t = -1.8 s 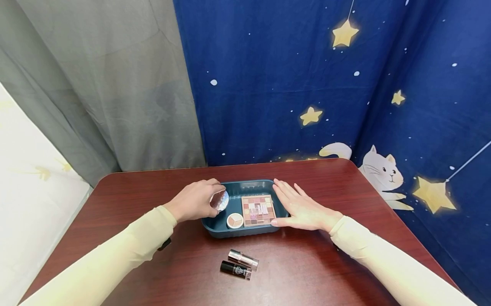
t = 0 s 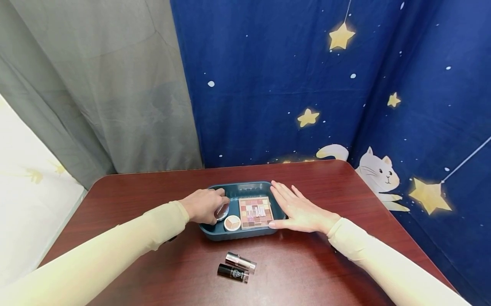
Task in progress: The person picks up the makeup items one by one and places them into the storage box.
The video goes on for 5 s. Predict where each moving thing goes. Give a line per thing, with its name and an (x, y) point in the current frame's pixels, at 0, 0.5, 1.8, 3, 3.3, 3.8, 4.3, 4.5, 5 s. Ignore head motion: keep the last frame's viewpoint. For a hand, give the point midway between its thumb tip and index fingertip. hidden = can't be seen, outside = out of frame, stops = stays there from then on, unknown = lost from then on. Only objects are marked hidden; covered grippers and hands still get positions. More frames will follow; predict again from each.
left hand: (216, 217) (216, 218) (225, 211) (225, 213) (228, 217) (233, 230) (238, 249) (240, 260) (237, 265)

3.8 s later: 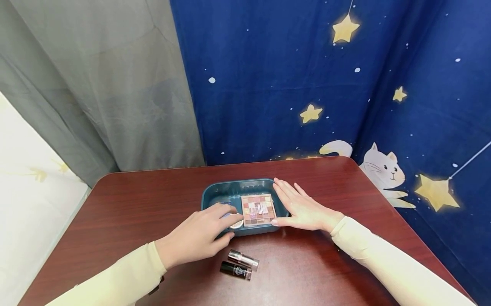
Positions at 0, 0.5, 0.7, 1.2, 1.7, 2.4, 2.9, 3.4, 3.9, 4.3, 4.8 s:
silver lipstick tube: (244, 259) (244, 259) (244, 259) (246, 261) (245, 258) (246, 258) (247, 259) (246, 259) (244, 256) (242, 250) (238, 238)
left hand: (234, 228) (240, 247) (242, 258) (239, 263) (238, 261) (239, 261) (240, 261) (238, 263) (237, 261) (237, 255) (231, 241)

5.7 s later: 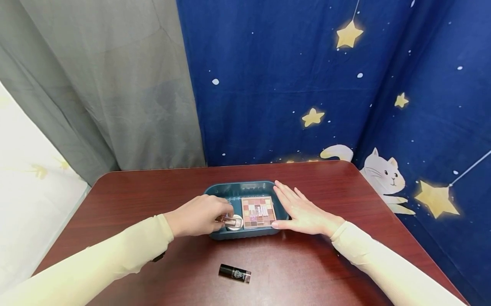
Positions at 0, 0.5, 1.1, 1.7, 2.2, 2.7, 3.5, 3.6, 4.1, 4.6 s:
silver lipstick tube: (229, 222) (227, 224) (223, 225) (221, 227) stops

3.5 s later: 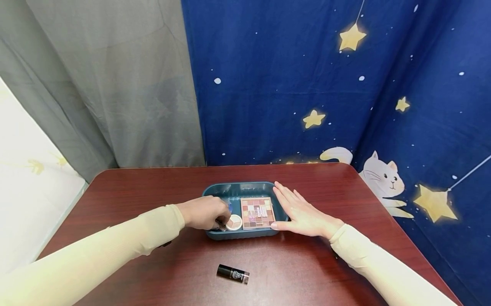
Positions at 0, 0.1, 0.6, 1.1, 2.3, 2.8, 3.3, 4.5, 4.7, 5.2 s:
black lipstick tube: (232, 274) (232, 274) (232, 274) (232, 274) (232, 274) (234, 275) (234, 278) (233, 263) (232, 257) (234, 234)
left hand: (217, 228) (218, 228) (224, 219) (226, 217) (234, 269) (234, 282) (230, 281) (227, 268) (229, 261) (231, 236)

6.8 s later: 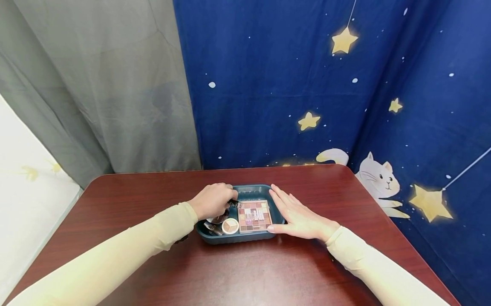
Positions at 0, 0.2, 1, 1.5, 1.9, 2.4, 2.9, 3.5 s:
black lipstick tube: (230, 202) (230, 203) (233, 210) stops

